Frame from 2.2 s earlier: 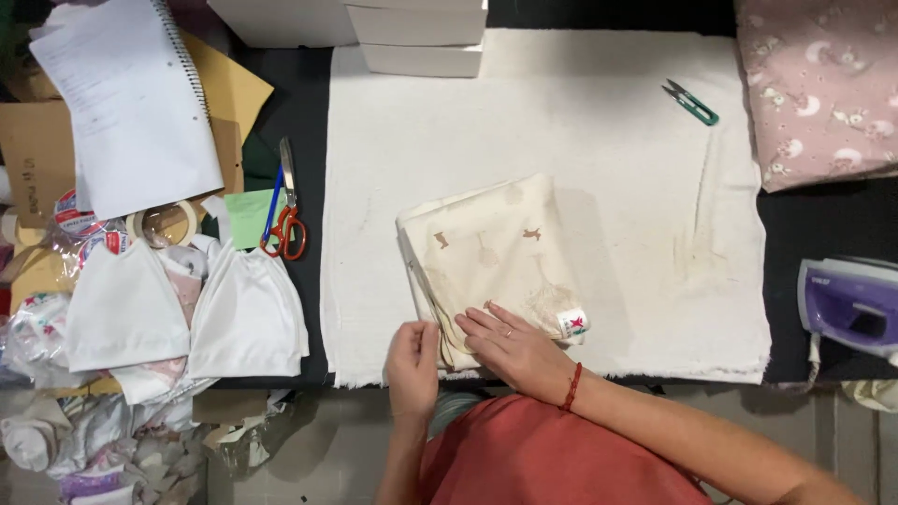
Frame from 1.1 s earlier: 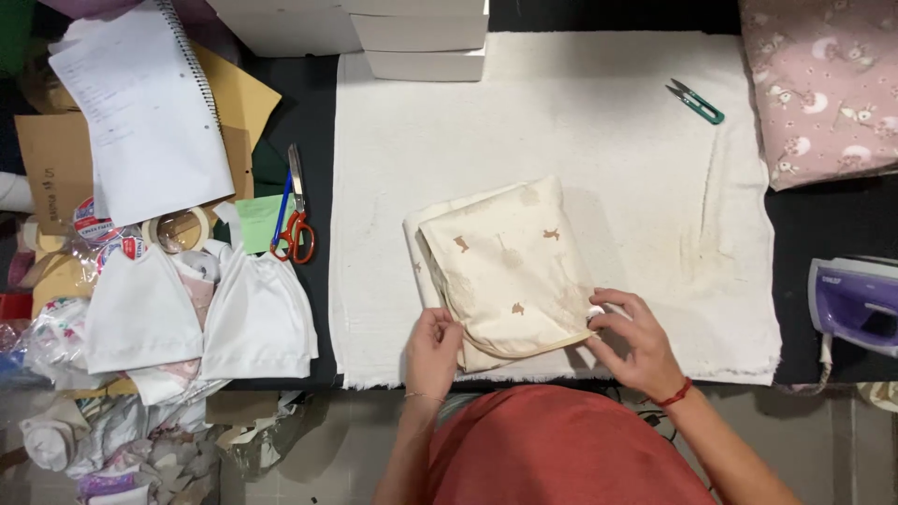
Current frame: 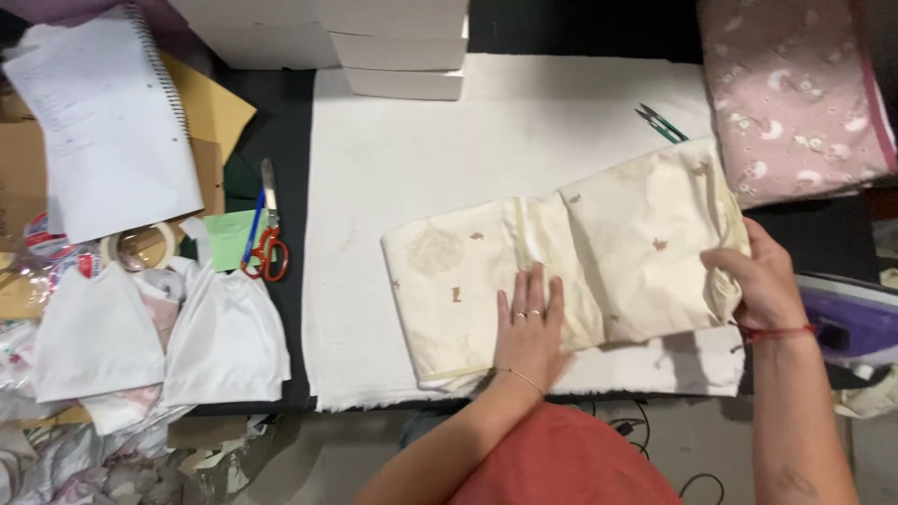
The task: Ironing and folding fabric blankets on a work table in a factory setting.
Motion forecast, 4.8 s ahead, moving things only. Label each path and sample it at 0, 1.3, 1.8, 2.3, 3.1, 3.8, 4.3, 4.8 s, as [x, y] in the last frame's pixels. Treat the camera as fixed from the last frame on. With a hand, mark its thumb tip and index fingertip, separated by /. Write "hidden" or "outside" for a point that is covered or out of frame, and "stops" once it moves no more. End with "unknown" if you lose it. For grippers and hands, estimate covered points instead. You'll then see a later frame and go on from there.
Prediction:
cream patterned blanket: [561, 274] [488, 287] [497, 286] [490, 292] [496, 283] [496, 281] [503, 270] [497, 291]
left hand: [578, 356]/[557, 276] [531, 388]/[562, 380] [473, 376]/[483, 357] [482, 378]/[454, 363] [467, 379]/[465, 377] [518, 280]/[506, 228] [492, 337]/[460, 289] [409, 342]/[413, 335]
right hand: [705, 259]/[715, 218] [553, 263]/[559, 237] [567, 270]/[572, 247] [563, 337]/[581, 318] [573, 333]/[589, 336] [486, 231]/[501, 193] [543, 260]/[547, 219] [610, 272]/[585, 280]

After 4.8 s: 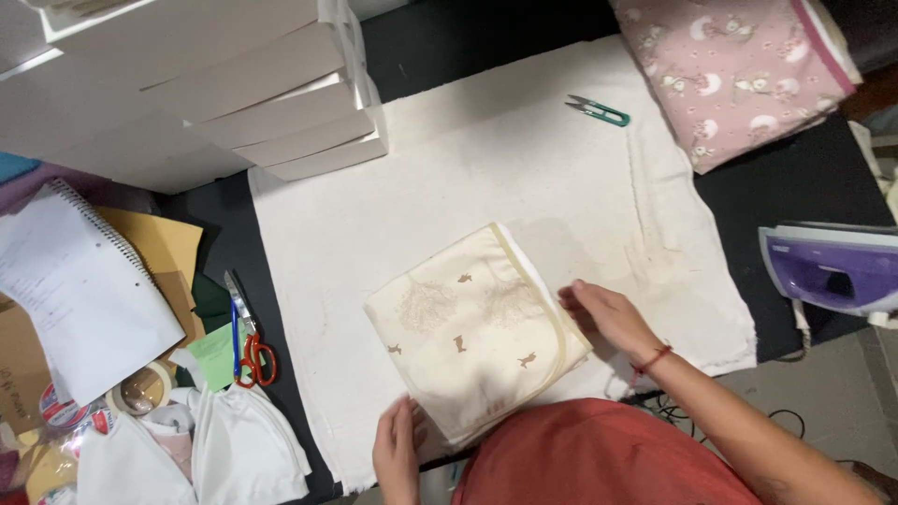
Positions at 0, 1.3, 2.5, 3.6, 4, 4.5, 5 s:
cream patterned blanket: [474, 332] [504, 82] stops
pink bunny-print blanket: [732, 73] [708, 20] [526, 312] [458, 336] [458, 336] [468, 325] [458, 332]
left hand: [402, 409]/[409, 397] [546, 283]/[554, 274] [478, 348]/[473, 330] [419, 486]/[377, 486] [362, 459]/[359, 445] [337, 319]/[342, 323] [328, 348]/[339, 340]
right hand: [577, 286]/[558, 296] [771, 61]/[803, 67] [589, 334]/[604, 278] outside/[378, 478] [439, 480]/[422, 464] [432, 483]/[419, 466] [444, 480]/[427, 460]

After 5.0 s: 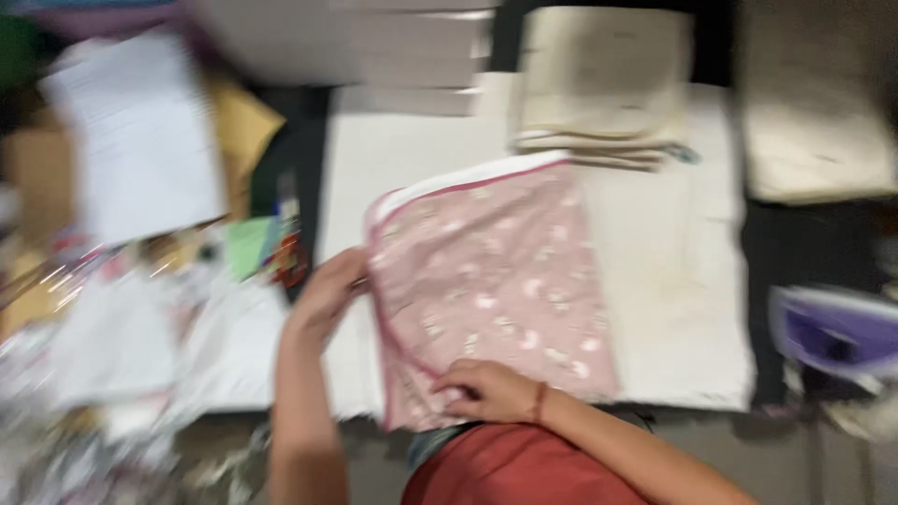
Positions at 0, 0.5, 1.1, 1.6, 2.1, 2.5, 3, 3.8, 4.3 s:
pink bunny-print blanket: [491, 288] [474, 294] [510, 288] [484, 297] [481, 288] [485, 291] [478, 299] [496, 288] [502, 308]
green thread snips: [682, 153] [682, 153] [682, 153] [682, 153] [682, 153] [682, 153] [665, 163] [710, 165] [397, 248]
white ironing cloth: [638, 252] [638, 252] [638, 252] [634, 271] [636, 241] [660, 256] [623, 240] stops
left hand: [369, 261]/[380, 258] [377, 258]/[375, 258] [400, 272]/[399, 269] [398, 268]/[395, 271] [399, 268]/[396, 269] [397, 266]/[395, 271] [380, 266]/[382, 269] [372, 253]/[376, 255] [369, 251]/[373, 253]
right hand: [445, 413]/[432, 391] [682, 352]/[731, 342] [686, 351]/[723, 337] [714, 351]/[741, 355] [623, 323]/[628, 311] [713, 311]/[725, 298] [677, 172]/[670, 161] [707, 183]/[710, 177] [399, 255]/[401, 242]

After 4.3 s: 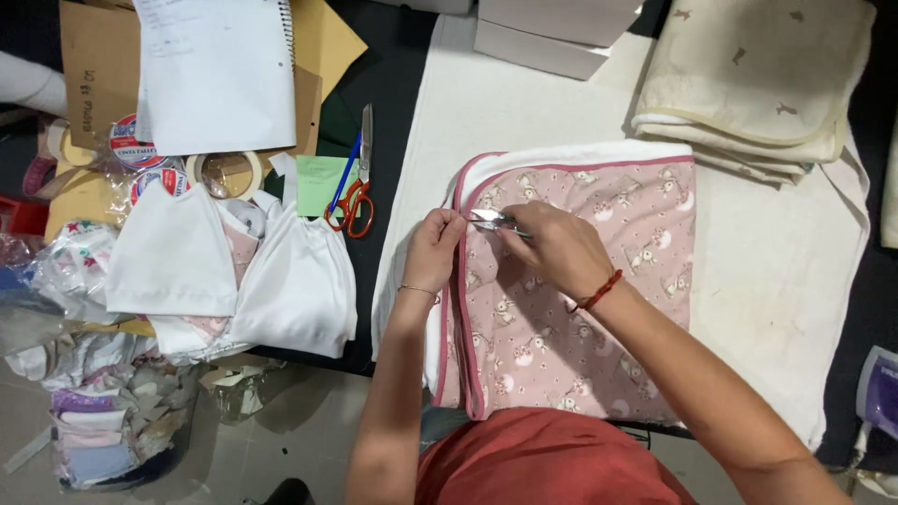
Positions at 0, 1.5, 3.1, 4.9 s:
pink bunny-print blanket: [575, 302] [569, 284] [576, 278] [572, 416]
green thread snips: [500, 223] [790, 248] hidden [841, 303]
left hand: [459, 217]/[463, 220] [348, 249]/[327, 242] [349, 214]/[325, 184] outside
right hand: [503, 233]/[503, 216] [794, 259]/[787, 255] [783, 286]/[794, 271] outside

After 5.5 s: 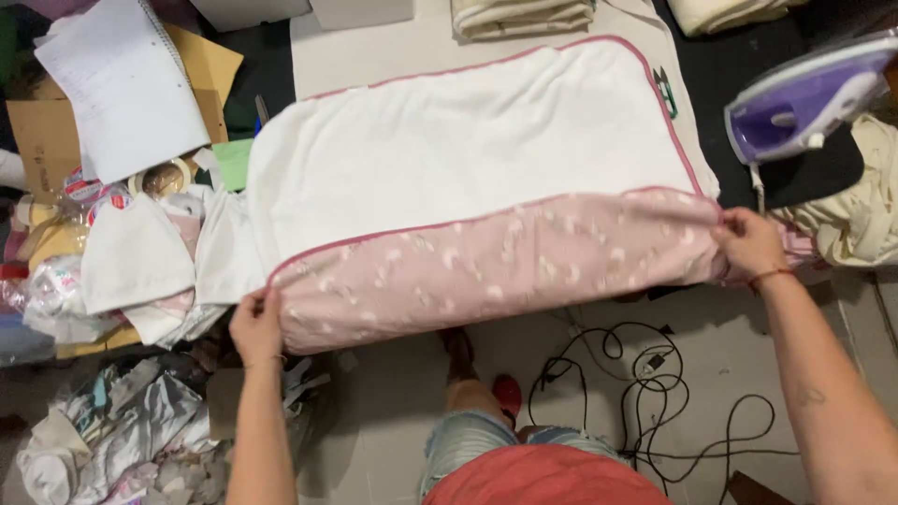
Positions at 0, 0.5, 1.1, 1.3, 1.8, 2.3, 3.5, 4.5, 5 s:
pink bunny-print blanket: [484, 203] [478, 192] [467, 172] [468, 158] [474, 163] [461, 52] [490, 171] [489, 159] [497, 190]
left hand: [272, 292]/[270, 294] [264, 270]/[263, 269] [279, 221]/[264, 222] [264, 146]/[246, 144] [270, 130]/[259, 130] outside [266, 222]/[258, 226] [300, 162]/[273, 145] [287, 184]/[273, 164]
right hand: [719, 234]/[720, 223] [717, 192]/[725, 186] [687, 173]/[697, 163] [640, 103]/[658, 86] [658, 41]/[668, 37] outside [635, 224]/[607, 187] [631, 131]/[651, 94] [669, 144]/[673, 126]

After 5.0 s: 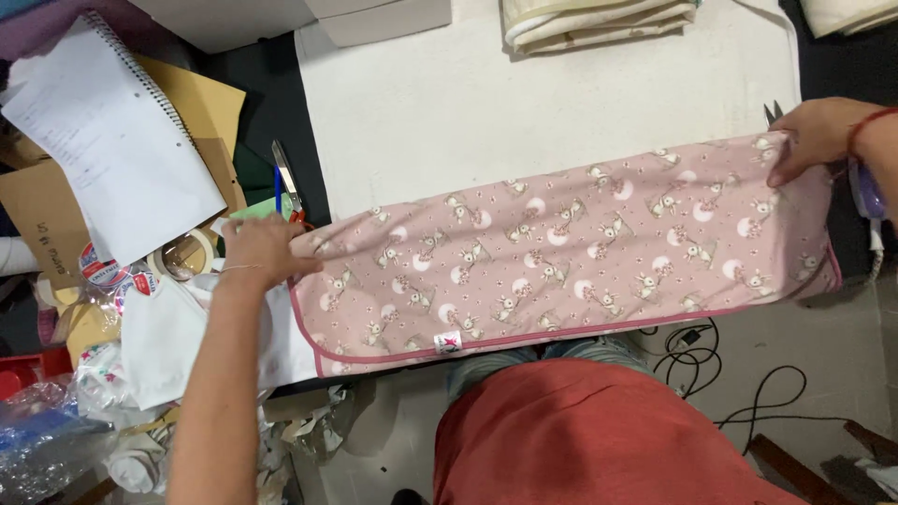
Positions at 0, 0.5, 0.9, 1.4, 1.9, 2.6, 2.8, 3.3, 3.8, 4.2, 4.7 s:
pink bunny-print blanket: [561, 255] [547, 160] [531, 248] [506, 254] [513, 244] [495, 236] [501, 238] [509, 231] [499, 249] [486, 244] [492, 248]
left hand: [323, 270]/[303, 239] [175, 326]/[179, 342] [303, 402]/[316, 381] [600, 259]/[590, 209] [601, 257]/[595, 209] [748, 330]/[740, 327] [701, 250]/[718, 243] [721, 240]/[730, 195] stops
right hand: [774, 185]/[779, 154] outside [794, 250]/[803, 224] [793, 201]/[827, 192] [819, 262]/[825, 260] [715, 197]/[729, 169] [742, 189]/[748, 187] [837, 310]/[841, 304] [807, 243]/[814, 242] [780, 254]/[790, 253] [823, 235]/[824, 234]

